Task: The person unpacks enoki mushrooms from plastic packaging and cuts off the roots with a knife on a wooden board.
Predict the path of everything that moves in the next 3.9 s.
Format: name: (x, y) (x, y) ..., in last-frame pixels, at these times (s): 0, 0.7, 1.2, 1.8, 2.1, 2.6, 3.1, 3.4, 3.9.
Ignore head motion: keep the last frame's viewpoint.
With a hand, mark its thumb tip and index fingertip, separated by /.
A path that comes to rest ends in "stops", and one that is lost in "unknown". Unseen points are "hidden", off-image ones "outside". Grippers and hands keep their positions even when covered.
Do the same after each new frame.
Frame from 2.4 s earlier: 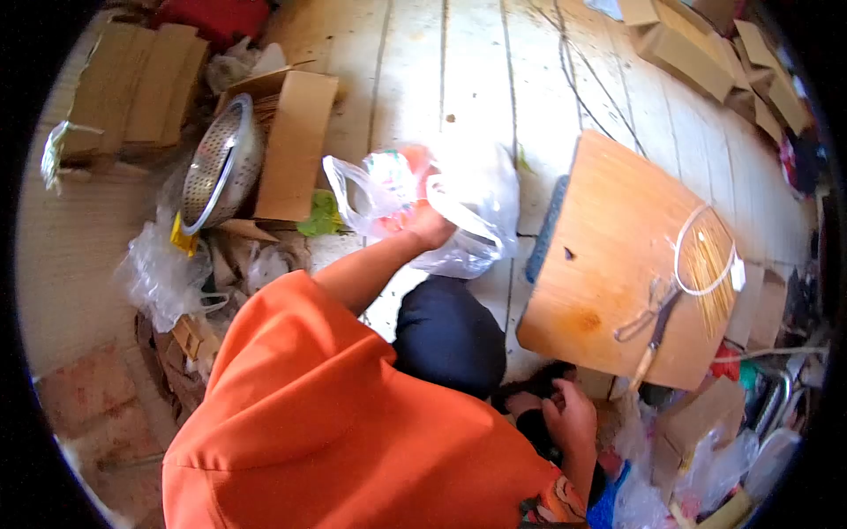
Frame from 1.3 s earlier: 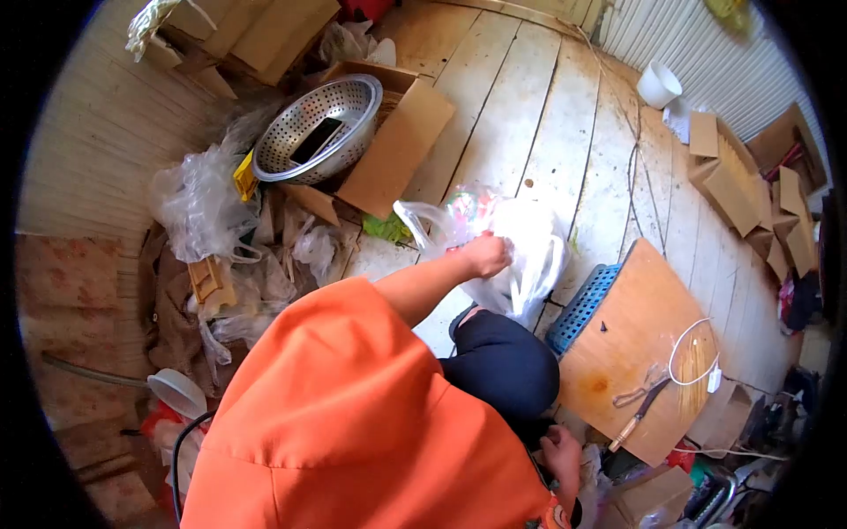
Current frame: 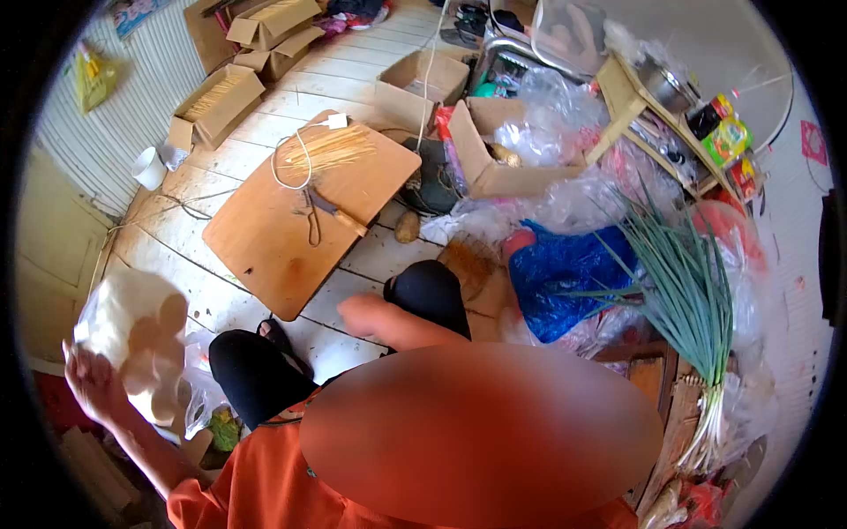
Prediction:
clear bag of enoki mushrooms: (135, 341) (253, 253) (247, 241) (243, 235) (243, 230) (244, 229) (247, 229) (252, 229) (259, 234)
wooden-handled knife: (335, 212) (335, 212) (332, 210) (351, 196) (346, 174) (345, 161) (370, 168) (374, 158) (375, 158)
left hand: (72, 349)/(72, 345) (200, 244)/(204, 239) (216, 229)/(220, 230) (222, 228)/(221, 226) (223, 225)/(222, 223) stops
right hand: (358, 323)/(354, 321) (362, 313)/(358, 309) (345, 228)/(351, 215) (361, 213)/(370, 206) (352, 182)/(363, 183) (356, 167)/(366, 170) (390, 178)/(395, 172) (397, 164)/(399, 159) (418, 180)/(420, 173)

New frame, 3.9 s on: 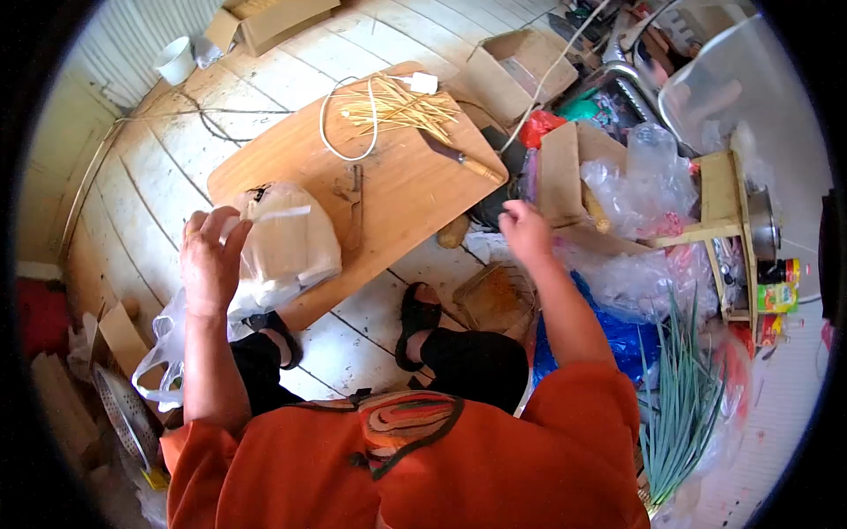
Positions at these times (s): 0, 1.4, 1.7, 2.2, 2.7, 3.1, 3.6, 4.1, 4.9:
clear bag of enoki mushrooms: (286, 246) (289, 238) (291, 236) (291, 239) (276, 258) (236, 298) (173, 314) (165, 308) (147, 313)
metal scissors: (353, 202) (476, 149) stops
straw hand brush: (594, 209) (594, 209) (594, 209) (593, 201) (571, 233) (425, 244) (416, 216) (321, 280) (213, 230)
white plastic tie strip: (281, 213) (288, 212) (288, 212) (285, 209) (264, 227) (215, 240) hidden hidden hidden
left hand: (243, 224)/(231, 213) (256, 220)/(246, 218) (257, 217)/(247, 218) (261, 214)/(248, 217) (243, 219)/(232, 223) (185, 241)/(184, 254) (116, 271)/(123, 285) (110, 270)/(114, 282) (106, 274)/(110, 289)
right hand: (505, 215)/(509, 205) (499, 160)/(502, 161) (547, 165)/(554, 166) (604, 217)/(608, 218) (570, 297)/(561, 280) (460, 305)/(467, 279) (452, 274)/(459, 256) (389, 325)/(392, 284) (272, 252)/(280, 242)

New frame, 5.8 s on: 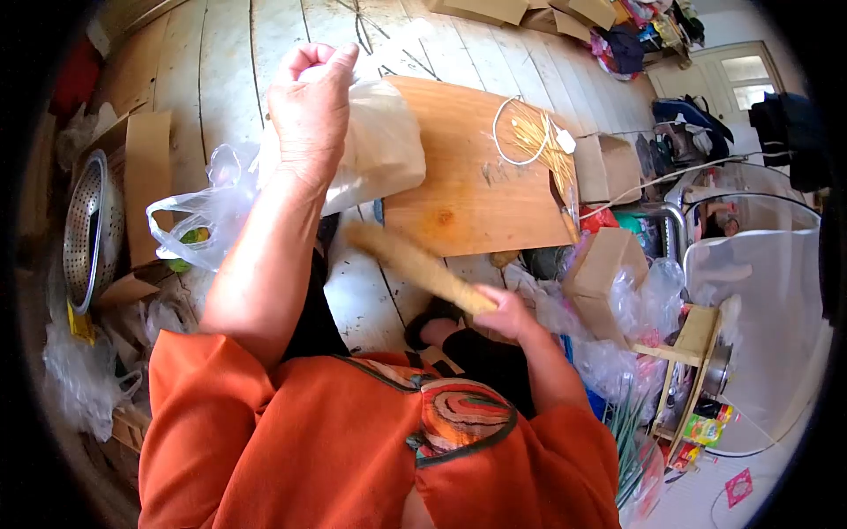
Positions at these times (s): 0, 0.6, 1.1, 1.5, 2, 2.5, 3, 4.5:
clear bag of enoki mushrooms: (373, 143) (404, 144) (470, 179) (465, 179) (459, 174) (463, 177) (449, 177) (469, 173)
straw hand brush: (417, 267) (437, 325) (542, 283) (619, 310) (626, 309) (628, 318) stops
white plastic tie strip: (390, 49) (491, 111) (542, 153) (508, 176) (474, 175) (508, 179) (490, 168) (531, 294)
left hand: (351, 47)/(339, 62) (409, 52)/(394, 63) (526, 126)/(513, 128) (511, 136)/(501, 117) (484, 134)/(479, 110) (464, 142)/(465, 121) (468, 135)/(459, 133) (496, 135)/(494, 117)
right hand: (476, 318)/(474, 287) (498, 369)/(493, 339) (555, 360)/(570, 337) (590, 349)/(592, 345) (622, 329)/(628, 334) (555, 264)/(561, 248) (499, 178)/(489, 183) (560, 319)/(550, 323)

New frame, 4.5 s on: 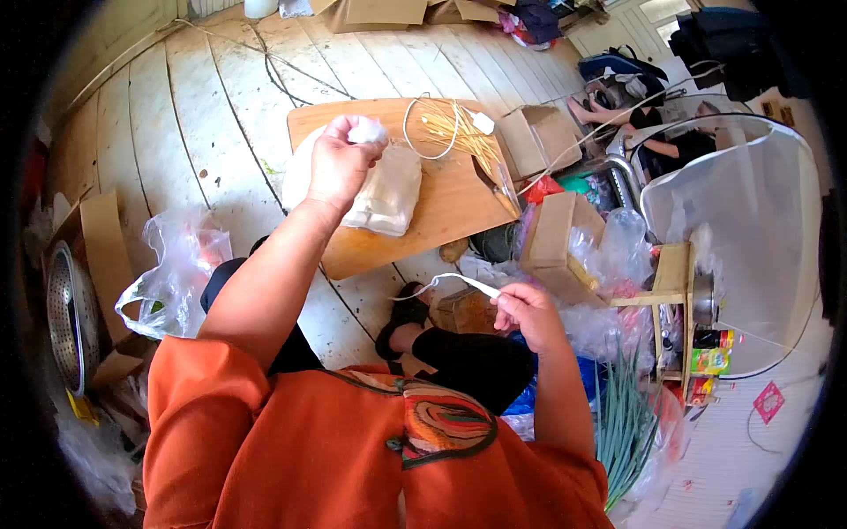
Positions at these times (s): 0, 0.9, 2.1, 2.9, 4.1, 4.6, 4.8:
clear bag of enoki mushrooms: (377, 183) (348, 179) (348, 179) (372, 183) (376, 172) (356, 176) (348, 177)
left hand: (381, 141)/(376, 124) (429, 284)/(454, 254) (97, 273)/(99, 270) (381, 178)/(370, 140) (353, 110)/(347, 88) (371, 170)/(384, 113) (400, 198)/(404, 153)
right hand: (500, 298)/(492, 303) (489, 306)/(485, 299) (406, 346)/(399, 342) (419, 325)/(413, 312) (456, 189)/(455, 185) (419, 186)/(421, 171) (409, 176)/(408, 165)

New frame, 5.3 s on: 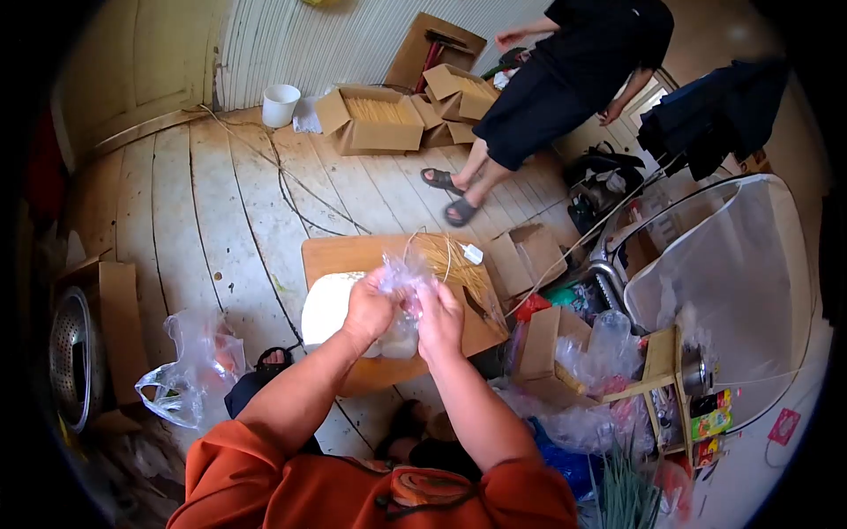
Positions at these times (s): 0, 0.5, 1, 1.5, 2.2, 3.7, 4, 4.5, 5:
left hand: (411, 294)/(413, 280) (390, 265)/(389, 261) (337, 264)/(338, 262) (288, 255)/(289, 255) (313, 211)/(311, 226) (306, 320)/(305, 318) (304, 324)/(305, 315) (387, 285)/(391, 266) (422, 286)/(402, 267)
right hand: (421, 284)/(417, 279) (410, 269)/(407, 259) (440, 286)/(442, 266) (469, 309)/(457, 297) (444, 259)/(436, 270) (401, 365)/(399, 362) (403, 372)/(398, 367) (401, 385)/(393, 368) (395, 380)/(389, 362)

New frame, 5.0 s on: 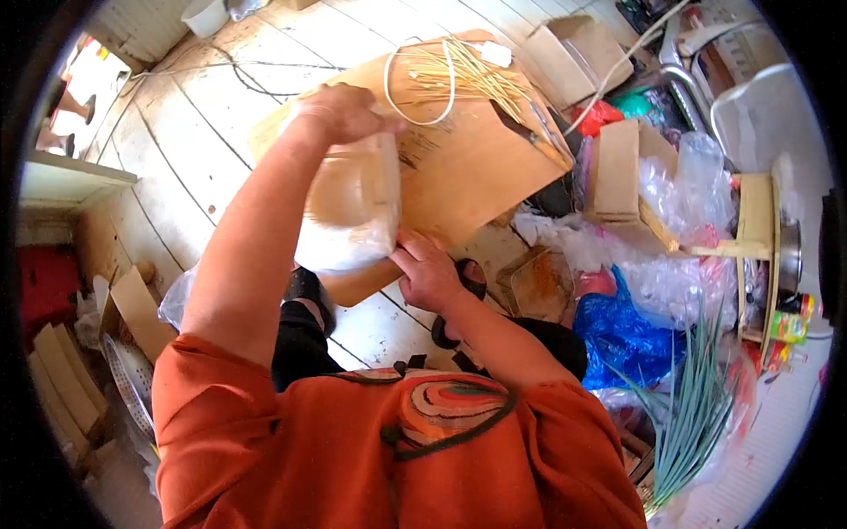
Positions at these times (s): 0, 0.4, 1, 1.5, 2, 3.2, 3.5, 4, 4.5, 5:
clear bag of enoki mushrooms: (347, 198) (341, 190) (333, 184) stops
wooden board table: (417, 161) (417, 161) (417, 161) (417, 161) (417, 161) (417, 161) (417, 161) (409, 157) (398, 159) (395, 194)
stained clear plastic tray: (536, 282) (536, 282) (536, 282) (540, 282) (551, 304) hidden hidden hidden hidden hidden
left hand: (400, 127)/(368, 106) (359, 143)/(347, 112) (288, 369)/(266, 339) (270, 381)/(258, 363) (283, 367)/(274, 347) (297, 408)/(286, 383) (318, 381)/(318, 355) (327, 382)/(321, 358) (321, 386)/(312, 366) (310, 384)/(311, 367)
right hand: (406, 272)/(390, 249) (407, 286)/(392, 255) (538, 321)/(538, 312) (518, 318)/(520, 311) (514, 321)/(514, 318) (496, 301)/(491, 291) (431, 259)/(430, 256) (431, 207)/(406, 200) (413, 203)/(397, 196) (364, 251)/(351, 245)

